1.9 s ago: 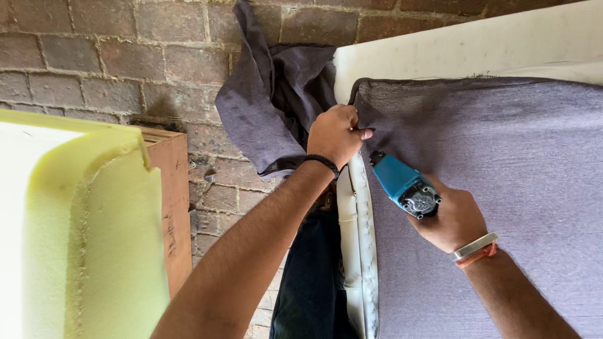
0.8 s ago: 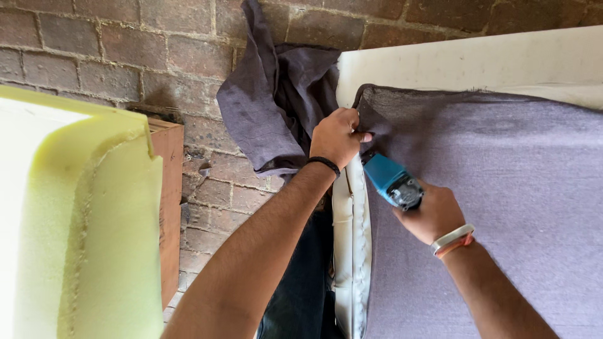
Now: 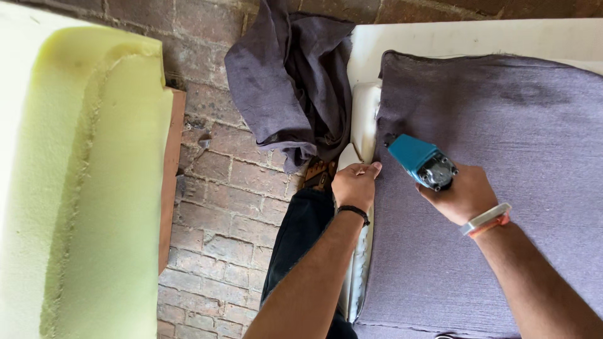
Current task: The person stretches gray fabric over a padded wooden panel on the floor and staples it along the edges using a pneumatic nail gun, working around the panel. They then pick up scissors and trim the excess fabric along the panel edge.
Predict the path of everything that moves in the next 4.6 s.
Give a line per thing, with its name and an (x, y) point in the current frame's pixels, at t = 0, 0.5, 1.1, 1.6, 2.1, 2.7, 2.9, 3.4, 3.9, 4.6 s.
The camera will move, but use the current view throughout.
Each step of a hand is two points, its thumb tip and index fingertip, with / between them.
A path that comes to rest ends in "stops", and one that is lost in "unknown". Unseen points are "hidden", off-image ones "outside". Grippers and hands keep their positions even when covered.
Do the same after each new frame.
blue pneumatic staple gun: (421, 162) (401, 172) (390, 191) (394, 215) (382, 232) (388, 257) (387, 252) (385, 274) (410, 296) (393, 293)
gray fabric cover sheet: (504, 193) (495, 193) (481, 217) (477, 224) (469, 245) (455, 279) (455, 277) (454, 286) (456, 297) (455, 302)
left hand: (378, 165)/(373, 173) (367, 170)/(364, 172) (357, 205)/(352, 212) (361, 246)/(355, 249) (355, 239)/(351, 241) (353, 270)/(349, 270) (357, 268)/(354, 268) (370, 301)/(358, 289) (377, 307)/(365, 293) (360, 300)/(355, 298)
right hand: (421, 188)/(430, 183) (411, 194)/(417, 185) (398, 217)/(405, 211) (397, 241)/(408, 233) (391, 258)/(397, 247) (391, 285)/(401, 280) (393, 279)/(402, 274) (390, 299)/(399, 290) (401, 322)/(416, 320) (395, 317)/(406, 311)

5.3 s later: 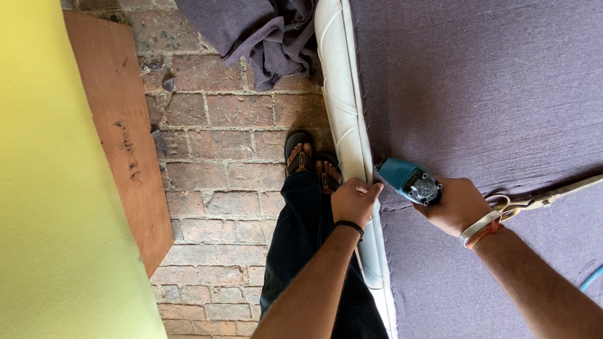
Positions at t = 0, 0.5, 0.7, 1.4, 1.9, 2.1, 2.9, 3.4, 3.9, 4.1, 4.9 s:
blue pneumatic staple gun: (409, 181) (406, 202) (408, 214) (408, 238) (395, 241) (392, 238) (465, 67) outside (444, 10) (447, 20) (459, 30)
gray fabric cover sheet: (495, 146) (496, 160) (493, 183) (493, 183) (493, 183) (493, 183) (493, 183) (541, 4) (521, 43) (535, 51) (539, 68)
left hand: (381, 186)/(369, 193) (375, 199)/(358, 201) (343, 189)/(338, 197) (337, 188)/(333, 192) (344, 188)/(340, 194) (344, 191)/(339, 195) (322, 37)/(322, 44) outside outside outside outside
right hand: (418, 206)/(424, 194) (418, 224)/(416, 205) (419, 235)/(418, 217) (414, 260)/(416, 248) (409, 267)/(404, 241) (402, 261)/(402, 244) (456, 108)/(498, 60) outside (434, 30)/(457, 8) (441, 46)/(457, 24) (452, 47)/(467, 28)

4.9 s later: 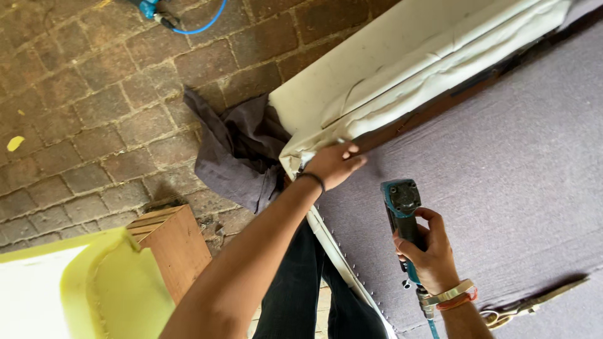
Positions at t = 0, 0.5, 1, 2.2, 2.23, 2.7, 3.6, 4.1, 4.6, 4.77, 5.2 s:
blue pneumatic staple gun: (403, 221) (389, 192) (382, 193) (371, 164) (369, 167) (329, 148) (355, 157) (359, 177) (362, 177) (366, 181) (360, 183)
gray fabric cover sheet: (490, 202) (476, 198) (471, 201) (481, 193) (478, 192) (469, 205) (475, 197) (476, 204) (466, 197) stops
left hand: (363, 156)/(354, 150) (317, 174)/(306, 167) (297, 167)/(299, 166) (309, 176)/(306, 167) (309, 178)/(306, 168) (308, 174)/(305, 168) (310, 181)/(302, 161) (307, 169)/(307, 166) (305, 161)/(304, 156) stops
right hand: (398, 242)/(411, 213) (380, 212)/(398, 185) (375, 214)/(391, 187) (368, 191)/(374, 162) (365, 192)/(372, 165) (333, 177)/(339, 158) (354, 182)/(361, 170) (358, 203)/(362, 196) (360, 204)/(367, 200) (361, 210)/(369, 205) (353, 214)/(360, 211)

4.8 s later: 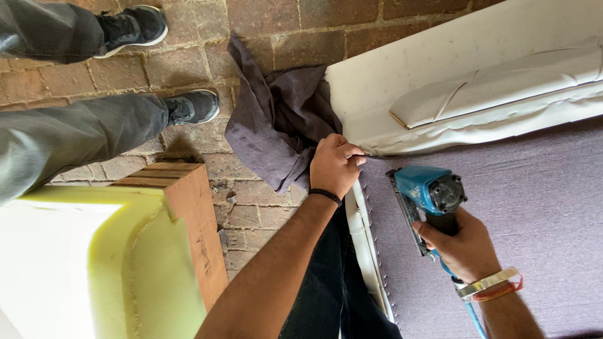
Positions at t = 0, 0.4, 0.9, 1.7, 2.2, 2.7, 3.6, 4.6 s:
blue pneumatic staple gun: (429, 200) (420, 199) (413, 204) (377, 193) (373, 188) (433, 207) (592, 259) outside
gray fabric cover sheet: (504, 231) (507, 231) (500, 229) (492, 236) (496, 249) (496, 249) (496, 249) (471, 271)
left hand: (363, 157)/(361, 153) (363, 160)/(363, 156) (370, 165)/(364, 160) (358, 153)/(356, 147) (332, 148)/(336, 141) (330, 177)/(335, 172) (481, 127)/(474, 129) outside
right hand: (417, 229)/(424, 225) (405, 231)/(411, 228) (398, 229)/(408, 230) (381, 216)/(386, 185) (375, 211)/(381, 189) (416, 230)/(423, 235) (533, 264)/(574, 270) outside

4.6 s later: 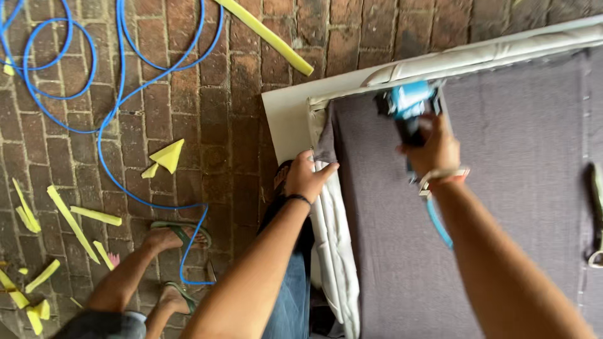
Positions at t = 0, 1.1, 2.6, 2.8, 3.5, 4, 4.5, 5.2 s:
blue pneumatic staple gun: (413, 113) (418, 88) (418, 88) (418, 88) (418, 88) (418, 91) (358, 120) (352, 121)
gray fabric cover sheet: (490, 207) (423, 202) (430, 197) (427, 198) (431, 192) (432, 192) (429, 180) (427, 173)
left hand: (338, 165)/(311, 150) (290, 120)/(279, 113) (357, 136)/(352, 137) (336, 135)/(331, 137) (328, 118)/(317, 107) (324, 116)/(320, 104) (324, 112)/(322, 104) (304, 126)/(303, 120)
right hand: (398, 148)/(422, 117) (326, 123)/(324, 111) (319, 112)/(333, 103) (313, 114)/(328, 107) (319, 109)/(322, 96) (401, 118)/(432, 88) (352, 140)/(359, 146) (351, 139)/(370, 139)

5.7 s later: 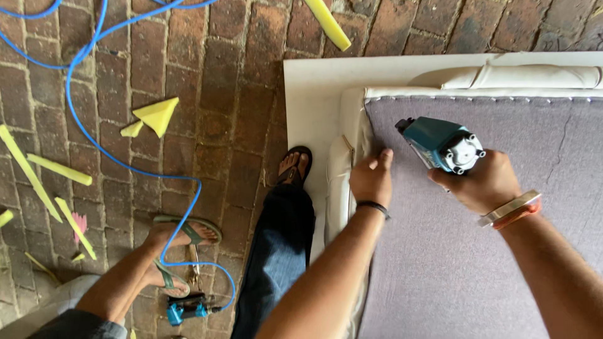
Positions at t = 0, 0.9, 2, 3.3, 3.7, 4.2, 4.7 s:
blue pneumatic staple gun: (441, 146) (427, 125) (410, 161) (418, 220) (416, 225) (416, 239) (403, 220)
gray fabric cover sheet: (490, 226) (473, 208) (487, 218) (479, 218) (478, 223) (476, 230) (473, 224)
left hand: (393, 153)/(377, 153) (382, 160)/(361, 162) (380, 201)/(377, 203) (371, 247)/(378, 244) (367, 238)/(362, 238) (354, 238)/(351, 241) (354, 236)/(350, 237)
right hand: (430, 176)/(452, 172) (422, 157)/(440, 139) (408, 188)/(425, 181) (415, 246)/(430, 241) (413, 249)/(429, 245) (415, 264)/(433, 262) (398, 245)/(414, 239)

